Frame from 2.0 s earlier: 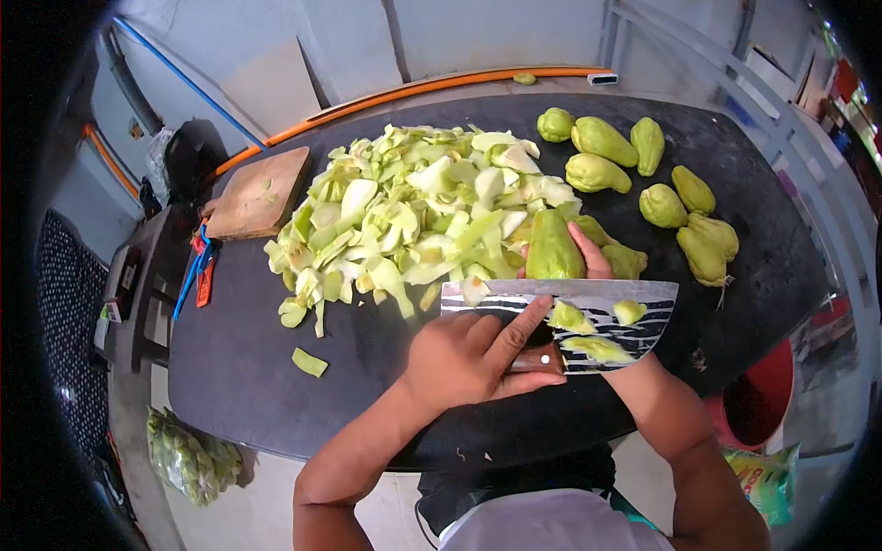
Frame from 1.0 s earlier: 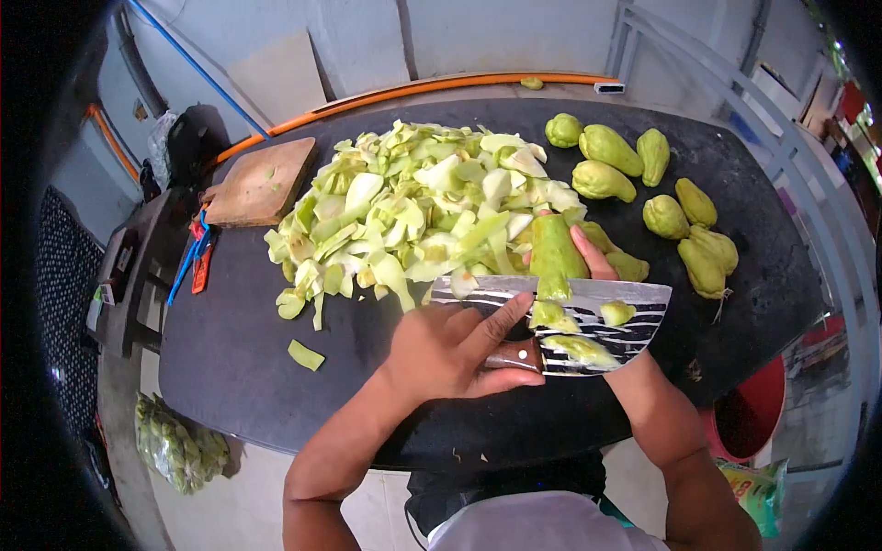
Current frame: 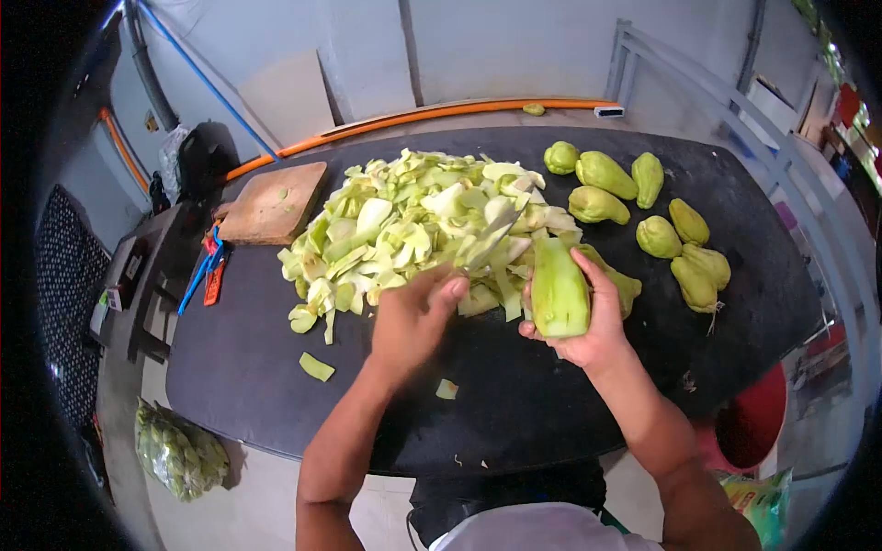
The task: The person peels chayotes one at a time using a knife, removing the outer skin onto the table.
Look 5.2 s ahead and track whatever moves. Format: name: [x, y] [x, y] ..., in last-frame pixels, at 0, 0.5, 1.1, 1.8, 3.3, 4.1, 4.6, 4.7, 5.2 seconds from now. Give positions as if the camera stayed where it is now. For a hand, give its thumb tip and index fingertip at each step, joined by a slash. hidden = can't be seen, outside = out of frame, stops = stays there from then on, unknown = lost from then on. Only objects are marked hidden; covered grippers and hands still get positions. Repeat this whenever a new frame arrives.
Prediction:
striped cleaver with wooden handle: [482, 241] [576, 350] [564, 336] [490, 258] [572, 340] [490, 252] [582, 357] [580, 356] [558, 336]
pale green chayote: [560, 289] [563, 282] [564, 271] [556, 300] [571, 272] [561, 297] [570, 282] [570, 282] [570, 272]
left hand: [462, 285]/[447, 268] [551, 394]/[557, 330] [541, 383]/[536, 312] [474, 304]/[452, 264] [544, 392]/[543, 317] [472, 305]/[450, 263] [550, 401]/[559, 336] [549, 403]/[557, 337] [531, 386]/[531, 312]
right hand: [581, 250]/[545, 256] [585, 255]/[543, 261] [585, 261]/[558, 254] [583, 264]/[539, 259] [596, 258]/[557, 255] [594, 267]/[548, 255] [593, 258]/[557, 255] [595, 257]/[557, 256] [593, 253]/[564, 245]

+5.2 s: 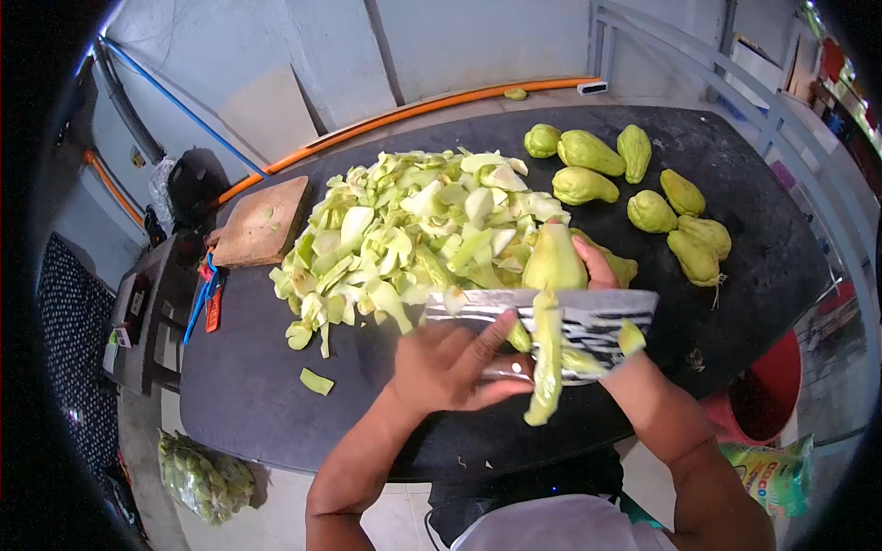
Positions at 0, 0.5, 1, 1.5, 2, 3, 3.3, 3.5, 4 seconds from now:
striped cleaver with wooden handle: [544, 332] [552, 340] [529, 315] [496, 264] [569, 348] [527, 310] [469, 248] [507, 274] [565, 344]
pale green chayote: [554, 262] [554, 262] [548, 250] [561, 286] [561, 269] [553, 245] [554, 290] [567, 291] [557, 267]
left hand: [523, 385]/[511, 310] [529, 392]/[521, 318] [508, 370]/[492, 296] [480, 326]/[462, 296] [543, 390]/[523, 335] [508, 363]/[482, 315] [456, 305]/[445, 290] [489, 333]/[463, 281] [541, 392]/[537, 321]
right hand: [576, 239]/[544, 234] [582, 239]/[550, 216] [577, 239]/[542, 210] [584, 242]/[545, 235] [584, 238]/[551, 236] [584, 235]/[544, 209] [578, 250]/[535, 243] [580, 250]/[546, 241] [583, 238]/[537, 236]

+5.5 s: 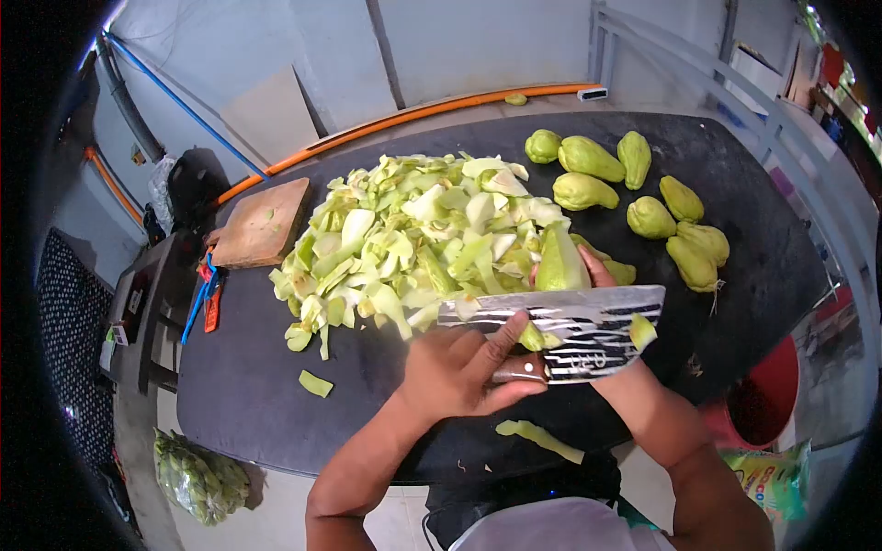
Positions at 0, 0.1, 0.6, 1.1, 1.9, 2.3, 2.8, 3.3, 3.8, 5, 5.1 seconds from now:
striped cleaver with wooden handle: [554, 332] [561, 339] [536, 319] [487, 268] [572, 357] [553, 339] [557, 338] [540, 324] [508, 288] [549, 329] [535, 324]
pale green chayote: [561, 263] [560, 266] [556, 256] [550, 306] [561, 283] [556, 272] [552, 270] [549, 259] [540, 264] [553, 263] [556, 259]
left hand: [534, 384]/[523, 313] [540, 392]/[531, 320] [515, 375]/[498, 301] [470, 324]/[446, 274] [543, 404]/[543, 335] [531, 387]/[522, 317] [535, 388]/[528, 317] [524, 380]/[511, 308] [492, 345]/[473, 285] [530, 375]/[519, 310] [512, 373]/[498, 303]
right hand: [588, 246]/[553, 242] [584, 245]/[551, 244] [581, 250]/[548, 244] [579, 257]/[529, 251] [573, 258]/[547, 266] [573, 261]/[539, 259] [574, 252]/[538, 246] [572, 245]/[536, 244] [573, 259]/[536, 254] [573, 240]/[548, 227] [574, 236]/[547, 225]

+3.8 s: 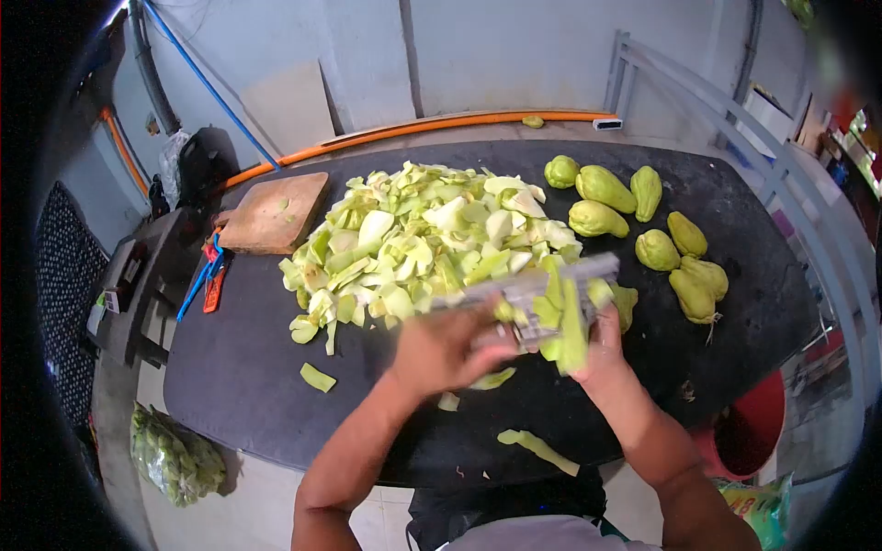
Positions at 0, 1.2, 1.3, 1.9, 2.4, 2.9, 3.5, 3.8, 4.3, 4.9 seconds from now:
striped cleaver with wooden handle: [528, 302] [564, 343] [551, 337] [538, 326] [528, 318] [465, 259] [574, 362] [556, 341] [533, 317] [495, 268]
pale green chayote: [558, 282] [567, 283] [571, 279] [563, 272] [552, 268] [556, 300] [563, 293] [562, 283] [550, 272] [563, 300]
left hand: [507, 354]/[495, 295] [540, 386]/[540, 322] [524, 382]/[521, 314] [512, 377]/[508, 307] [502, 367]/[498, 300] [456, 304]/[433, 267] [543, 411]/[551, 343] [529, 389]/[530, 323] [508, 372]/[499, 303] [480, 320]/[455, 276]
right hand: [589, 280]/[555, 272] [588, 263]/[565, 249] [589, 260]/[566, 247] [591, 258]/[563, 244] [583, 257]/[539, 256] [580, 262]/[543, 261] [579, 263]/[552, 249] [579, 266]/[551, 249] [577, 265]/[540, 245] [588, 265]/[558, 259]

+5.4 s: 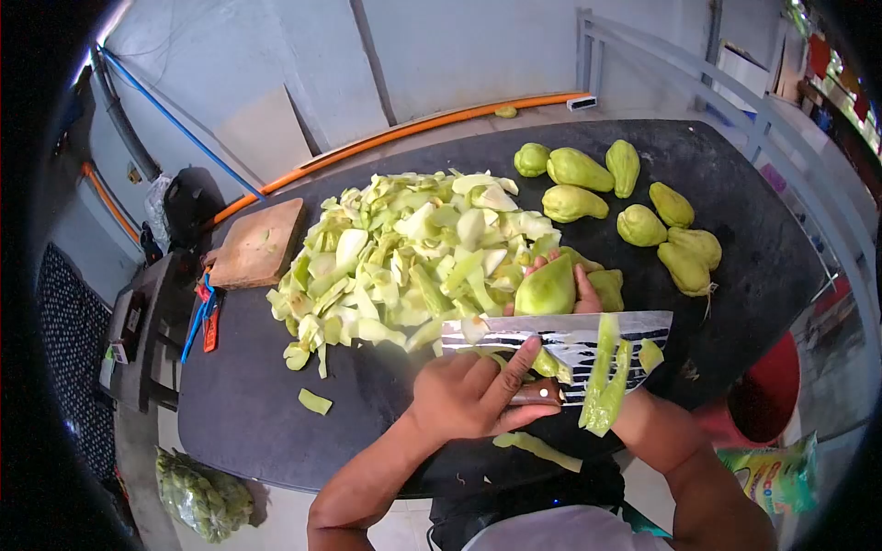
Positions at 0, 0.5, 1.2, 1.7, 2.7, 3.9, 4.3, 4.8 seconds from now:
striped cleaver with wooden handle: [562, 355] [528, 339] [535, 354] [459, 278] [507, 321] [454, 250] [501, 263] [505, 267]
pale green chayote: [547, 288] [548, 276] [535, 282] [536, 309] [534, 268] [537, 266] [551, 266] [556, 264]
left hand: [542, 403]/[532, 340] [508, 386]/[494, 320] [510, 405]/[500, 334] [449, 334]/[424, 288] [491, 377]/[475, 309] [463, 323]/[464, 314] [494, 350]/[489, 330] [500, 349]/[495, 333]
right hand: [579, 264]/[551, 254] [575, 254]/[545, 239] [546, 259]/[511, 250] [550, 257]/[505, 267] [563, 259]/[533, 248] [555, 218]/[544, 229] [576, 213]/[563, 224] [587, 206]/[571, 221]

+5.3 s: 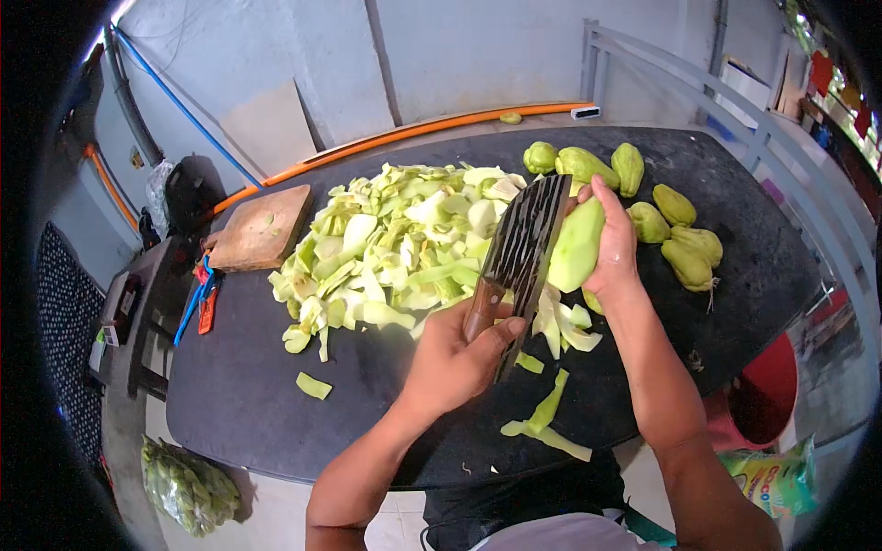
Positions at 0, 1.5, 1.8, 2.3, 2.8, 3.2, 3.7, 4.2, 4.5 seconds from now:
striped cleaver with wooden handle: [524, 259] [516, 243] [496, 229] [443, 219] [475, 232] [490, 240] [495, 241] [499, 255] [511, 257]
pale green chayote: [576, 245] [562, 259] [545, 258] [512, 249] [522, 249] [534, 247] [534, 238] [535, 245] [545, 253]
left hand: [518, 322]/[513, 322] [524, 321]/[518, 310] [507, 310]/[499, 294] [464, 294]/[461, 277] [482, 309]/[475, 282] [498, 320]/[489, 289] [511, 317]/[501, 296] [523, 319]/[515, 317] [532, 323]/[524, 322]
right hand: [601, 179]/[585, 197] [592, 199]/[580, 214] [577, 212]/[561, 221] [505, 260]/[498, 215] [516, 261]/[507, 211] [531, 278]/[517, 226] [527, 265]/[519, 215] [521, 238]/[515, 212] [530, 219]/[526, 208]

